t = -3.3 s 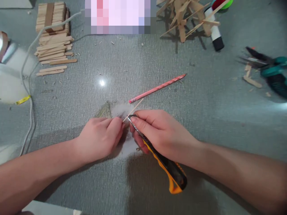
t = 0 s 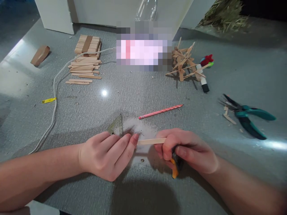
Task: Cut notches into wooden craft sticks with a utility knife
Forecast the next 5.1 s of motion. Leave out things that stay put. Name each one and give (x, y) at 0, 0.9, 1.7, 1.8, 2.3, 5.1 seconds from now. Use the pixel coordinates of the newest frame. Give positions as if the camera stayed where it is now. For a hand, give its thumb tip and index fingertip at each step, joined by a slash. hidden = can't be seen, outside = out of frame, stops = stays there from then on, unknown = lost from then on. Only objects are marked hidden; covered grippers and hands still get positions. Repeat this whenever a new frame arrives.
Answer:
wooden craft stick: (149, 142) (139, 132) (143, 143) stops
black and yellow utility knife: (175, 161) (168, 157) hidden hidden hidden (152, 142)
left hand: (131, 149)/(134, 141) (130, 134)/(132, 133) (141, 149)/(139, 143) (141, 149)/(140, 143) (140, 146)/(139, 145) (143, 145)/(139, 123)
right hand: (177, 150)/(168, 165) (153, 135)/(154, 148) (157, 152)/(157, 161) (157, 153)/(157, 161) (159, 156)/(156, 163) (148, 147)/(170, 159)

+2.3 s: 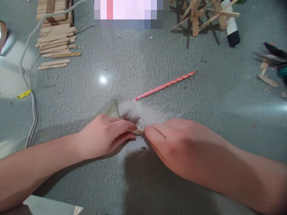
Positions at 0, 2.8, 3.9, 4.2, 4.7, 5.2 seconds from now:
wooden craft stick: (138, 131) (134, 132) (137, 123) (137, 115) (132, 107) (132, 105)
black and yellow utility knife: hidden (149, 129) (133, 154) (141, 151) (148, 149) (157, 150)
left hand: (135, 135)/(135, 133) (135, 136)/(129, 107) (123, 150)/(119, 143) (120, 129)/(118, 135) (123, 119)/(117, 126) (122, 117)/(116, 126)
right hand: (161, 142)/(158, 151) (143, 136)/(174, 149) (127, 134)/(127, 145) (128, 127)/(138, 145) (129, 115)/(135, 131) (133, 113)/(138, 133)

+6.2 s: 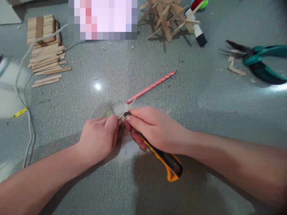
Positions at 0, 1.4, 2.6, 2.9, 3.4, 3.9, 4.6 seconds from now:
wooden craft stick: (126, 110) (126, 111) (125, 122) (124, 119) (115, 109) (115, 109) (119, 120)
black and yellow utility knife: (155, 149) (158, 149) (143, 149) (147, 150) (155, 140) (153, 139) (156, 138)
left hand: (117, 123)/(113, 133) (117, 122)/(113, 133) (111, 136)/(112, 141) (111, 132)/(109, 141) (101, 120)/(102, 128) (111, 120)/(116, 123) (110, 118)/(115, 118)
right hand: (126, 117)/(134, 135) (127, 119)/(135, 134) (125, 126)/(133, 144) (122, 123)/(131, 138) (128, 114)/(136, 127) (127, 117)/(133, 129) (132, 124)/(142, 133)

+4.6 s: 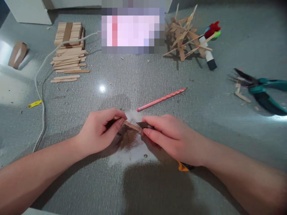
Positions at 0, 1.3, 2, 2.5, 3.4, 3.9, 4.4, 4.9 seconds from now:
wooden craft stick: (130, 125) (129, 132) (129, 134) (131, 134) (130, 139) (131, 140) (130, 141) (130, 142)
black and yellow utility knife: (165, 147) (148, 139) (142, 137) (143, 138) (165, 159) (169, 164) stops
left hand: (122, 122)/(126, 122) (127, 127)/(136, 128) (131, 132)/(138, 127) (131, 132)/(139, 125) (134, 138)/(138, 134) (135, 138)/(136, 134) stops
right hand: (142, 130)/(151, 140) (137, 139)/(147, 148) (138, 140)/(146, 151) (137, 141)/(149, 151) (137, 147)/(148, 158) (135, 148)/(147, 161) unknown

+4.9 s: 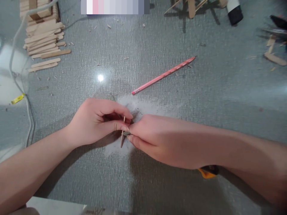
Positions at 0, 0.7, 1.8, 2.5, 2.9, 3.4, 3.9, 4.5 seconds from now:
wooden craft stick: (123, 131) (123, 129) (125, 116) (124, 117) (104, 104) (109, 97) (114, 105) (117, 109)
black and yellow utility knife: (170, 152) (166, 151) (159, 143) (160, 143) (160, 143) (167, 133) (164, 135) (164, 136)
left hand: (130, 127)/(130, 122) (126, 123)/(136, 106) (123, 126)/(122, 127) (120, 125)/(121, 127) (106, 111)/(108, 118) (105, 103)/(112, 105) (113, 113)/(118, 110) (112, 115)/(118, 114)
right hand: (134, 139)/(146, 150) (131, 136)/(149, 145) (126, 128)/(140, 137) (125, 128)/(139, 138) (127, 125)/(143, 137) (132, 111)/(143, 124) stops

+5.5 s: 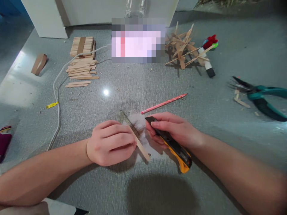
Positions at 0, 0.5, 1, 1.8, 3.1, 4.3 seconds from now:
wooden craft stick: (139, 144) (138, 144) (138, 132) (148, 131) (153, 123) (155, 122)
black and yellow utility knife: (170, 145) (170, 144) (170, 138) hidden (196, 134) (182, 134)
left hand: (135, 141)/(131, 152) (135, 143)/(131, 152) (133, 135)/(138, 139) (141, 135)/(143, 137) (150, 135)/(148, 137) (151, 137)/(148, 143)

